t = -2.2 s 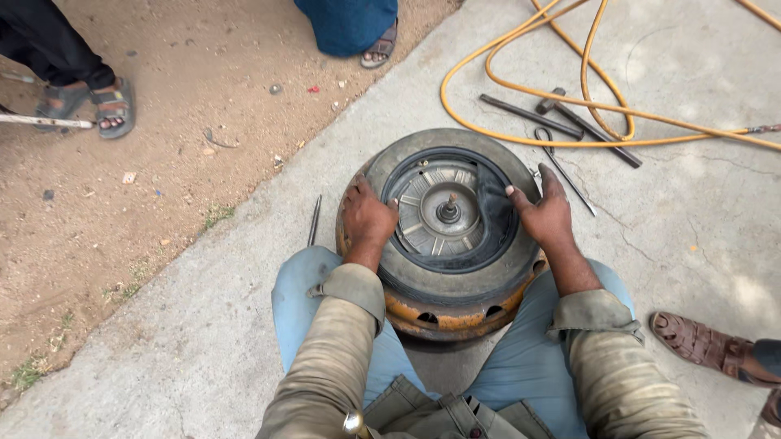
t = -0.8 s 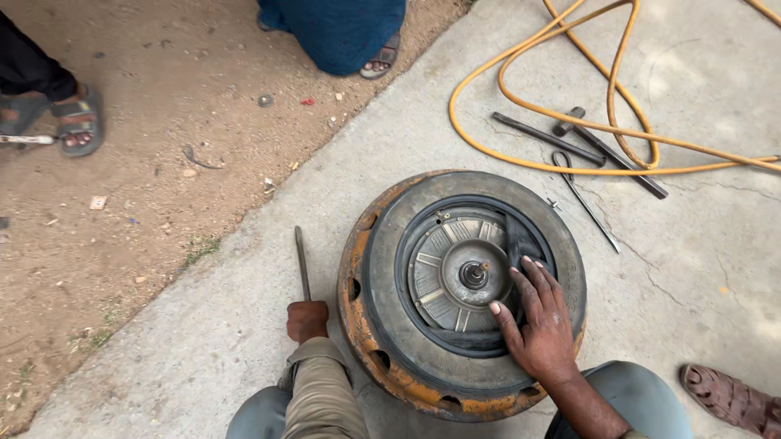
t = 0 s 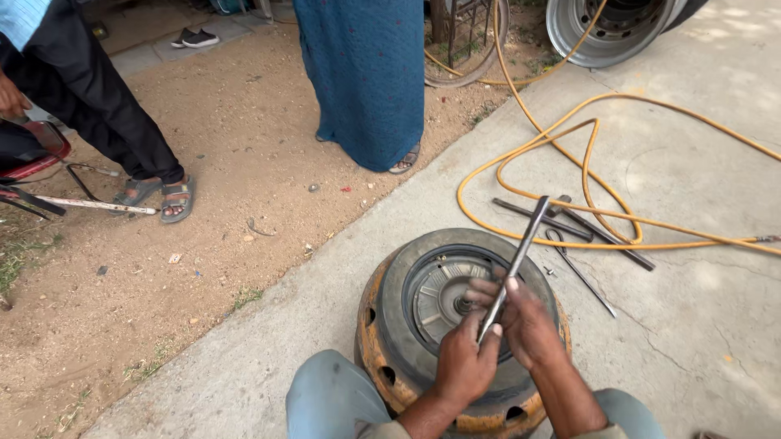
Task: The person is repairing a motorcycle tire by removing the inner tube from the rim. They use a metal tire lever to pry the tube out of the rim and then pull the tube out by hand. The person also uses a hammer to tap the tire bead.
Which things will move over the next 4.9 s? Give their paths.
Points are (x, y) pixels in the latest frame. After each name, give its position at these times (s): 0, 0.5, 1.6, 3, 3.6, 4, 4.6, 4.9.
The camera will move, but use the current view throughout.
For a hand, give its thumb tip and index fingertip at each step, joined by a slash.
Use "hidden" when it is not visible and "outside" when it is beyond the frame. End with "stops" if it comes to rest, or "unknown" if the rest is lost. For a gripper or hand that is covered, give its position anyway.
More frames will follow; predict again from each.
small wheel with black tire and inner tube: (464, 305) (466, 313) (464, 304) (423, 335) (434, 365) (445, 349) (441, 346) (444, 334)
long steel tire lever with ring end: (512, 271) (583, 341) (557, 335) (497, 357) (463, 377) (357, 326) (368, 310) (377, 303)
left hand: (493, 325)/(485, 315) (408, 279)/(386, 263) (412, 284)/(390, 248) (381, 311)/(357, 275) (379, 330)/(368, 314) (423, 291)/(419, 270) (424, 294)/(427, 265) (419, 282)/(420, 257)
right hand: (516, 285)/(496, 274) (570, 340)/(568, 338) (546, 331)/(551, 323) (479, 376)/(524, 381) (450, 400)/(457, 414) (325, 333)/(319, 343) (333, 321)/(339, 338) (338, 315)/(347, 331)

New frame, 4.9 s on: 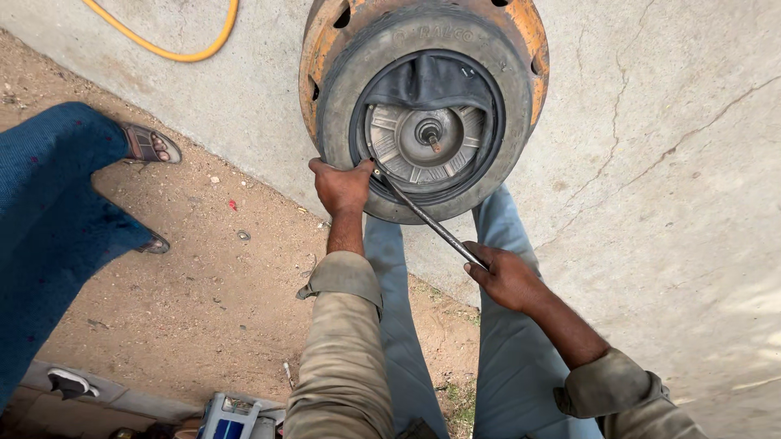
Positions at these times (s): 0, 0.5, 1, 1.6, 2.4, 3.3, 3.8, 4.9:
long steel tire lever with ring end: (439, 228) (438, 224) (428, 237) (392, 255) (440, 158) (389, 142) (400, 143) (382, 149)
right hand: (467, 268)/(466, 245) (464, 249)/(462, 250) (439, 248)/(432, 261) (392, 293)/(395, 299) (431, 213)/(429, 220) (373, 179)/(376, 193) (372, 176)/(373, 185) (378, 200)/(381, 184)

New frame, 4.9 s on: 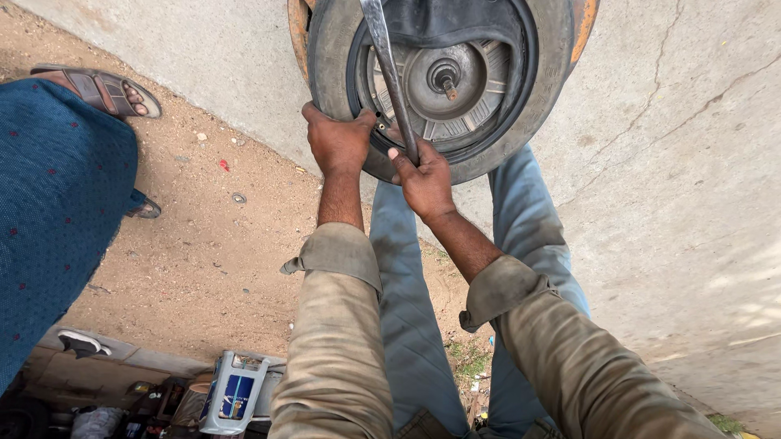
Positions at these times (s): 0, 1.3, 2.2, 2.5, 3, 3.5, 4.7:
long steel tire lever with ring end: (394, 93) (382, 70) (466, 117) (483, 102) (482, 107) (492, 99) (492, 99)
left hand: (371, 117)/(313, 108) (369, 118)/(318, 114) (368, 119)/(309, 100) (357, 109)/(296, 99) (360, 105)/(295, 103) (361, 113)/(310, 108) (361, 109)/(311, 107)
right hand: (391, 155)/(394, 137) (378, 130)/(390, 134) (447, 155)/(445, 171) (446, 129)/(457, 151) (446, 135)/(463, 157) (396, 156)/(404, 145) (369, 125)/(375, 135)

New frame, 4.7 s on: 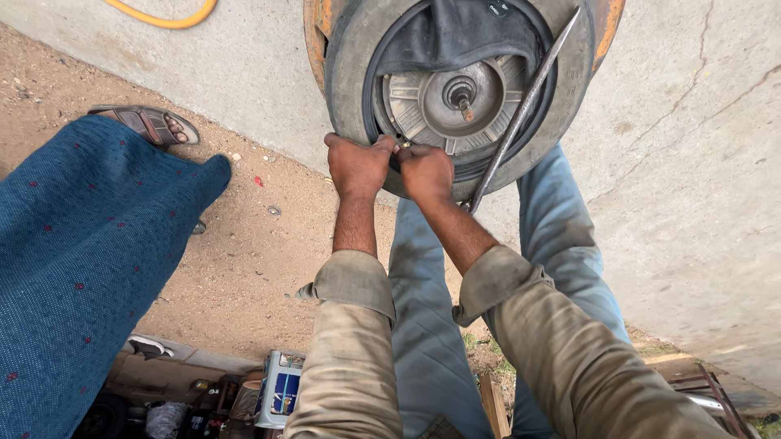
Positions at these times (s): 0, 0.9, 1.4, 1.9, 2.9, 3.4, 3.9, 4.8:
left hand: (388, 138)/(342, 140) (387, 139)/(341, 141) (389, 138)/(344, 141) (389, 141)/(342, 143) (389, 139)/(347, 136) (388, 142)/(342, 138) (387, 140)/(342, 132) (390, 128)/(336, 124)
right hand: (398, 148)/(403, 156) (376, 193)/(404, 149) (378, 196)/(408, 145) (372, 194)/(402, 143) (377, 199)/(402, 154) (379, 201)/(401, 154) (395, 193)/(407, 158) (421, 197)/(429, 172)

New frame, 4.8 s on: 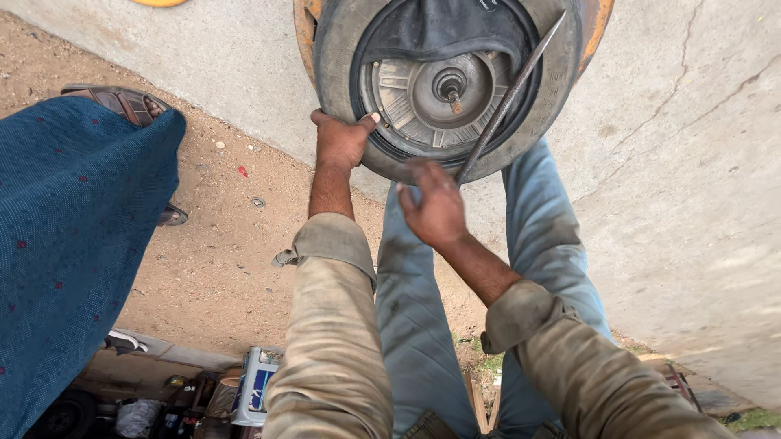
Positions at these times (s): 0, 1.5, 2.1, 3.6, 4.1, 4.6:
small wheel with black tire and inner tube: (448, 79) (472, 57) (473, 57) (468, 51) (467, 49) (469, 57)
long steel tire lever with ring end: (506, 104) (449, 197) (480, 169) (484, 167) (486, 197) (453, 216)
left hand: (374, 120)/(321, 114) (388, 95)/(310, 83) (396, 89)/(318, 80) (388, 94)/(313, 80) (385, 96)/(313, 81) (384, 80)/(311, 75)
right hand: (403, 188)/(412, 164) (458, 214)/(464, 194) (486, 175)/(492, 169) (488, 172)/(489, 165) (496, 203)/(495, 208) (457, 241)/(462, 234)

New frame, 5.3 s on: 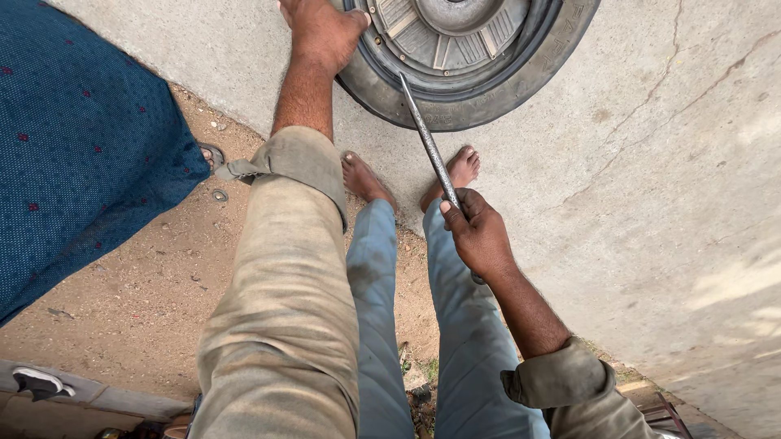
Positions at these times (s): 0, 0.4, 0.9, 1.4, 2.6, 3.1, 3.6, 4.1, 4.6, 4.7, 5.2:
small wheel with black tire and inner tube: (458, 10) (452, 2) outside outside outside (447, 22) outside outside (433, 17) (429, 19) (434, 12)
long steel tire lever with ring end: (442, 174) (464, 118) (512, 126) (442, 160) (485, 130) (594, 102) (574, 120) (501, 151) hidden hidden hidden
left hand: (361, 21)/outside (334, 1)/(279, 13) (298, 11)/(297, 29) (309, 11)/(304, 26) (313, 19)/(302, 31) (294, 32)/(297, 52) outside outside/(247, 16) outside outside outside
right hand: (442, 205)/(445, 201) (457, 166)/(461, 175) (468, 129)/(474, 157) (427, 168)/(440, 168) (471, 135)/(478, 125) (556, 108)/(555, 125) (563, 96)/(565, 112) outside (454, 37)/outside (453, 41)/outside (458, 34)/outside

